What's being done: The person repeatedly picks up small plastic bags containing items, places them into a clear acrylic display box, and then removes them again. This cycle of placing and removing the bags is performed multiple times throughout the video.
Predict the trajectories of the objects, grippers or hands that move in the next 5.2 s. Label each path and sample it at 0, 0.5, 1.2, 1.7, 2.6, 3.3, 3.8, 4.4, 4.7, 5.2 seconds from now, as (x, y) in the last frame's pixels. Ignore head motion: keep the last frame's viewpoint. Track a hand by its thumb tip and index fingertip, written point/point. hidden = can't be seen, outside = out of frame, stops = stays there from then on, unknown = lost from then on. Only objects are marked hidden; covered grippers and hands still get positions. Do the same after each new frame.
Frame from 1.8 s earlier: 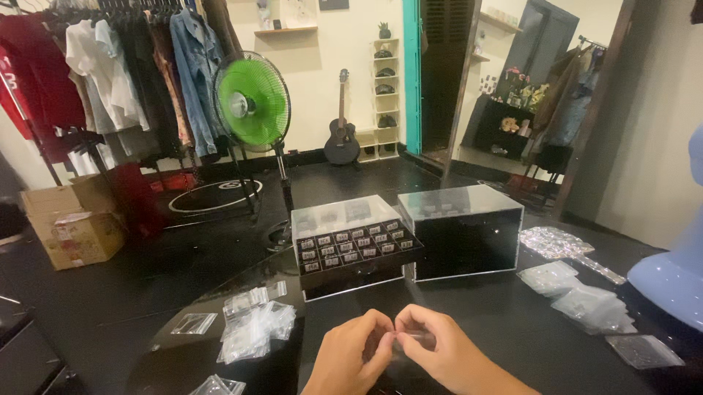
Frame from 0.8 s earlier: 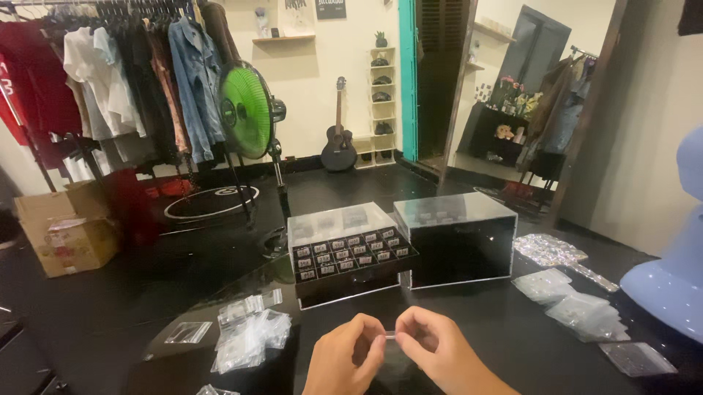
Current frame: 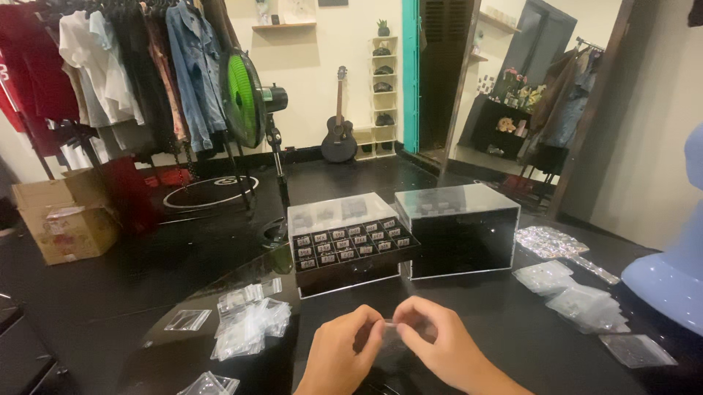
small clear zip bag: (390, 337) (389, 348) (389, 348) (392, 350) (540, 267) (545, 276) stops
small clear zip bag: hidden hidden hidden hidden hidden (254, 320) (360, 350) (396, 338) (401, 353) (403, 358)
left hand: (379, 327)/(380, 335) (385, 335)/(379, 344) (378, 332)/(379, 345) (380, 336)/(379, 344) (373, 336)/(378, 329) (249, 336)/(246, 311) (384, 363)/(370, 327) (383, 338)/(394, 335) (395, 362)/(402, 354) (411, 370)/(406, 358)
right hand: (400, 327)/(397, 331) (396, 334)/(392, 340) (398, 331)/(394, 343) (401, 335)/(395, 338) (548, 255)/(557, 260) (434, 315)/(446, 325) (381, 340)/(376, 336) (397, 336)/(396, 334) (399, 341)/(410, 345) (401, 346)/(411, 349)

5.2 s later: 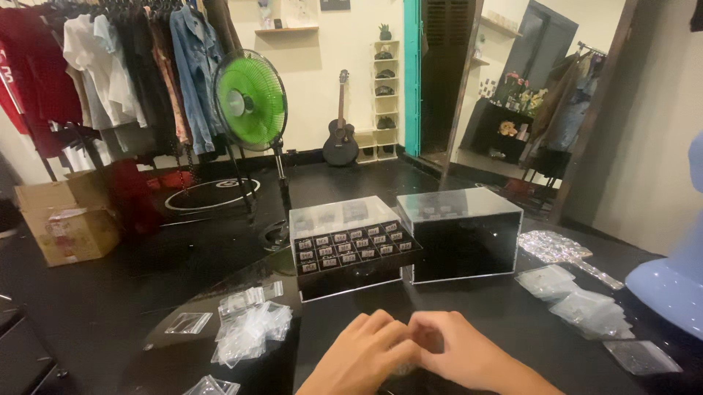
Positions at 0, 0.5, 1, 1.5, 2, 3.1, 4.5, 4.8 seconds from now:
small clear zip bag: (404, 362) (398, 343) (402, 348) (390, 326) (382, 325) (388, 331) (397, 346) (398, 341)
left hand: (413, 375)/(407, 363) (405, 361)/(404, 335) (406, 357)/(408, 341) (397, 337)/(387, 316) (390, 332)/(386, 321) (411, 348)/(389, 326) (386, 331)/(387, 338) (387, 325)/(390, 328)
right hand: (402, 350)/(413, 353) (397, 345)/(414, 345) (412, 346)/(418, 346) (388, 244)/(389, 247) (372, 254)/(372, 256) (396, 328)/(397, 329) (401, 325)/(401, 335) (408, 321)/(407, 329)

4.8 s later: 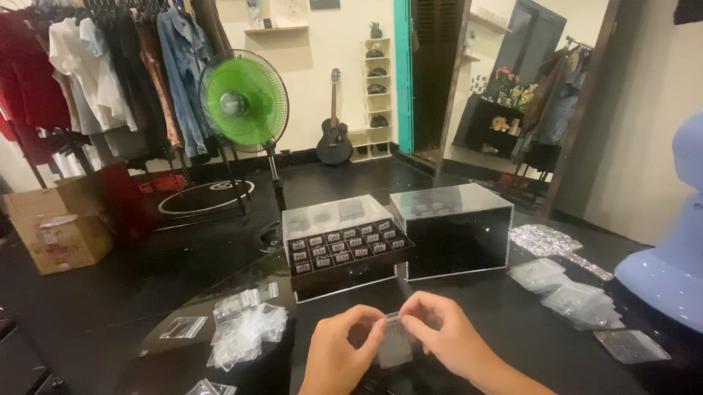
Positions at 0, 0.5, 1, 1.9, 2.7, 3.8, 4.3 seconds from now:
small clear zip bag: (393, 339) (390, 338) (393, 347) (391, 345) (401, 357) hidden (538, 276)
left hand: (382, 324)/(385, 326) (381, 328)/(384, 335) (382, 334)/(384, 338) (387, 337)/(384, 340) (385, 340)/(389, 342) (342, 340)/(328, 346) (224, 346)/(231, 328)
right hand: (403, 319)/(403, 327) (399, 327)/(401, 335) (393, 328)/(398, 328) (396, 328)/(400, 337) (397, 334)/(402, 340) (478, 275)/(483, 283) (439, 324)/(449, 333)

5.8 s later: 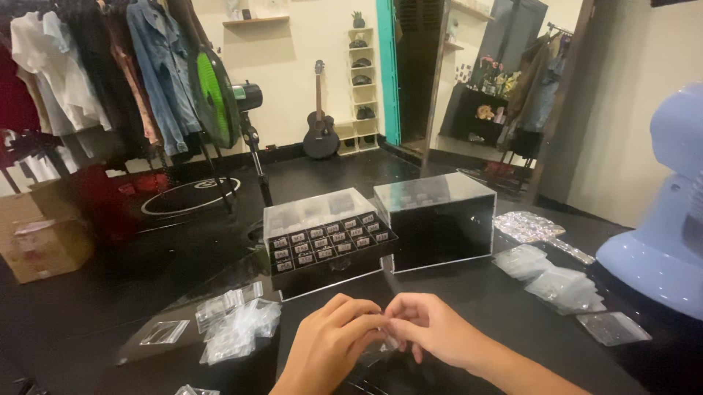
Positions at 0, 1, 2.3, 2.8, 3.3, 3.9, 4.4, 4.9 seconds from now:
small clear zip bag: (383, 338) (387, 343) (361, 324) (358, 317) (363, 323) (384, 343) (378, 337) (372, 339)
left hand: (382, 327)/(385, 323) (395, 372)/(385, 333) (367, 331)/(360, 320) (370, 328)/(358, 313) (384, 336)/(364, 317) (374, 329)/(371, 332) (369, 321)/(372, 322) (361, 322)/(359, 332)
right hand: (386, 323)/(384, 331) (392, 329)/(400, 338) (357, 246)/(352, 250) (359, 255)/(363, 261) (375, 314)/(377, 308) (379, 321)/(383, 327) stops

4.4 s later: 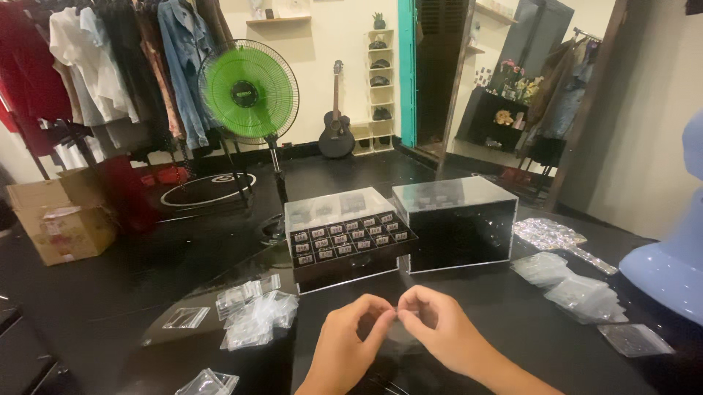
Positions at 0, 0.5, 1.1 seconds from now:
left hand: (391, 316)/(393, 318) (383, 317)/(381, 326) (393, 325)/(390, 333)

